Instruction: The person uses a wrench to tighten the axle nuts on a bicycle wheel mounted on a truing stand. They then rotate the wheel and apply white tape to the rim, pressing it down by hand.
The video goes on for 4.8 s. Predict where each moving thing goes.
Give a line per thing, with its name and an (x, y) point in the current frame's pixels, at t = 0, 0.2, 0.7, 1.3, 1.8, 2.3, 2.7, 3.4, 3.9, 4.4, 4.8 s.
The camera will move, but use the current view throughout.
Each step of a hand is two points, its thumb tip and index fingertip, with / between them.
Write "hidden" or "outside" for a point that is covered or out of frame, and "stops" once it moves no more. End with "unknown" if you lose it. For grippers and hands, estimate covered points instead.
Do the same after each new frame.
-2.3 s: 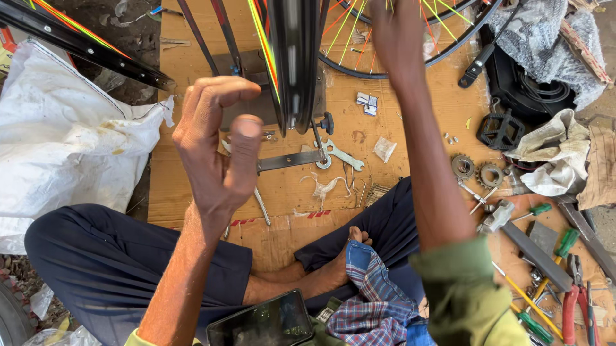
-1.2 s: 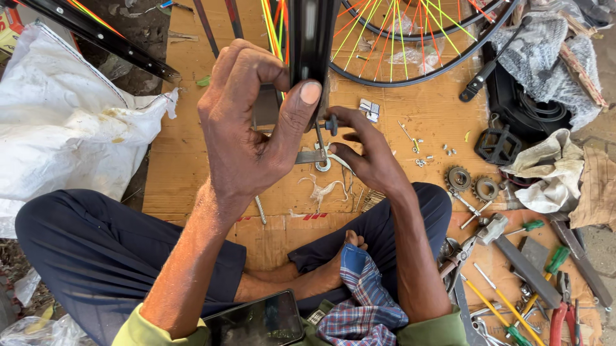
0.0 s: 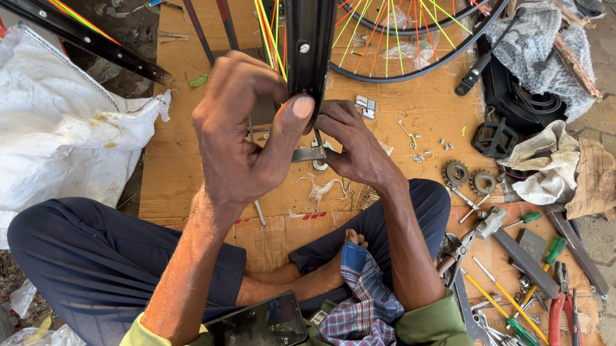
black bicycle wheel with neon spokes: (301, 50) (299, 45) (295, 45) (296, 51) (294, 43) (294, 50) (296, 46) (293, 50) (293, 43) (291, 45) (282, 50)
round silver spoke wrench: (321, 163) (321, 163) (321, 163) (319, 163) (318, 165) (318, 164) (318, 163) (318, 164) (317, 163) (317, 162) (348, 118)
left hand: (306, 99)/(284, 93) (296, 94)/(253, 44) (271, 81)/(288, 88) (254, 88)/(249, 62) (223, 52)/(243, 28) (258, 91)/(253, 92) (312, 104)/(283, 90) (303, 103)/(284, 113) (293, 74)/(265, 70) (297, 98)/(289, 98) (295, 122)/(282, 113)
right hand: (321, 157)/(307, 124) (324, 155)/(312, 102) (333, 135)/(327, 100) (320, 168)/(323, 152) (319, 173)/(322, 160) (319, 173)/(323, 160) (319, 174)/(322, 159) (319, 174)/(323, 161) (318, 175)/(322, 160) (319, 170)/(320, 156) (339, 130)/(344, 110)

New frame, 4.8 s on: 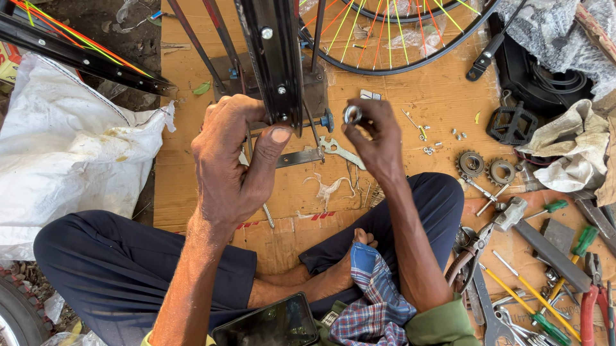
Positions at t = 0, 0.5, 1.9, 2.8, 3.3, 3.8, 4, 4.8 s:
black bicycle wheel with neon spokes: (270, 56) (261, 55) outside outside outside outside outside outside
round silver spoke wrench: (352, 114) (361, 102) (331, 28) outside outside hidden hidden hidden
left hand: (288, 128)/(276, 119) (290, 141)/(270, 114) (283, 62)/(266, 38) outside outside unknown
right hand: (344, 128)/(348, 106) (351, 122)/(391, 71) (312, 64)/(339, 7) outside outside outside outside outside

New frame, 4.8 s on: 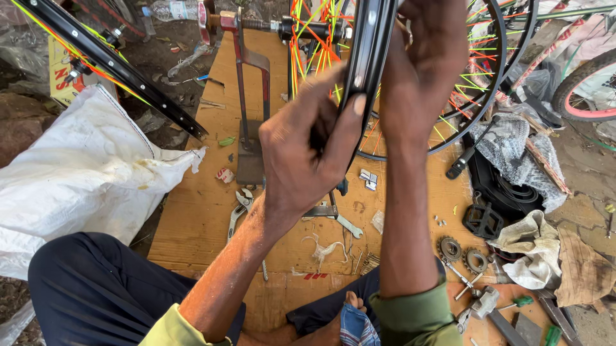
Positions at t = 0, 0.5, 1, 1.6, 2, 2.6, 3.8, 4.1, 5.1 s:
black bicycle wheel with neon spokes: (354, 67) (357, 79) (348, 88) (349, 85) (354, 74) (356, 71) (351, 68) (358, 64) (349, 100)
round silver spoke wrench: hidden hidden (349, 22) hidden hidden hidden (401, 39) hidden hidden
left hand: (353, 104)/(341, 59) (366, 62)/(347, 25) (320, 32)/(348, 28) (320, 97)/(312, 69) (361, 98)/(344, 50) (365, 80)/(347, 32) (363, 140)/(337, 77) (380, 99)/(349, 30) (351, 46)/(356, 14)
right hand: (379, 24)/outside (377, 36)/(379, 23) (347, 35)/(373, 14) (349, 48)/(366, 24) (365, 74)/(376, 49) (349, 64)/(351, 36) (385, 72)/(408, 47) (378, 50)/(365, 20) (351, 56)/(375, 67)

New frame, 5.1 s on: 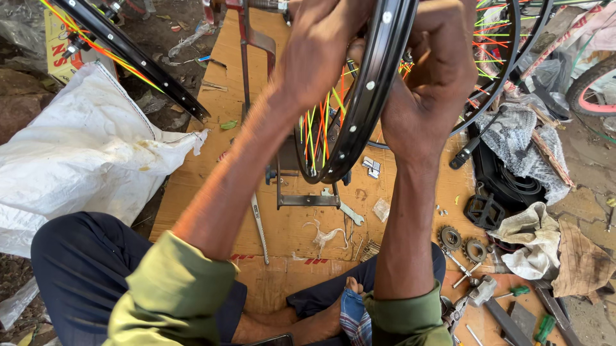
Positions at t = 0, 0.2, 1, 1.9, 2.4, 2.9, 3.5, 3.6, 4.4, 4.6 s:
black bicycle wheel with neon spokes: (358, 82) (353, 73) (366, 52) (352, 81) (356, 69) (361, 62) (353, 78) (355, 81) (357, 64) (367, 53)
left hand: (361, 25)/outside (362, 8)/outside (388, 92)/(364, 2) (354, 1)/(371, 23) (372, 132)/(351, 82) (394, 67)/(365, 4) (333, 25)/(350, 13) (329, 19)/(350, 24) (377, 124)/(346, 59) (393, 88)/(361, 7)
right hand: (362, 35)/(388, 46) (356, 38)/(381, 31) (366, 35)/(356, 4) (361, 44)/(377, 46) (400, 21)/outside (366, 43)/(373, 19) (361, 18)/outside (357, 31)/(382, 15) (386, 73)/(403, 42) (394, 68)/(364, 54)

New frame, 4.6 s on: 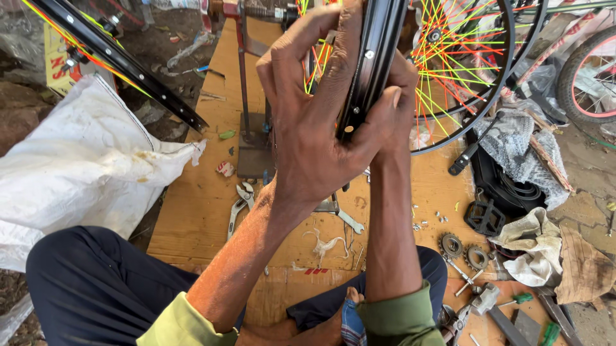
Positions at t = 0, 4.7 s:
black bicycle wheel with neon spokes: (364, 65) (333, 131)
left hand: (390, 99)/(357, 21) (334, 168)/(317, 164)

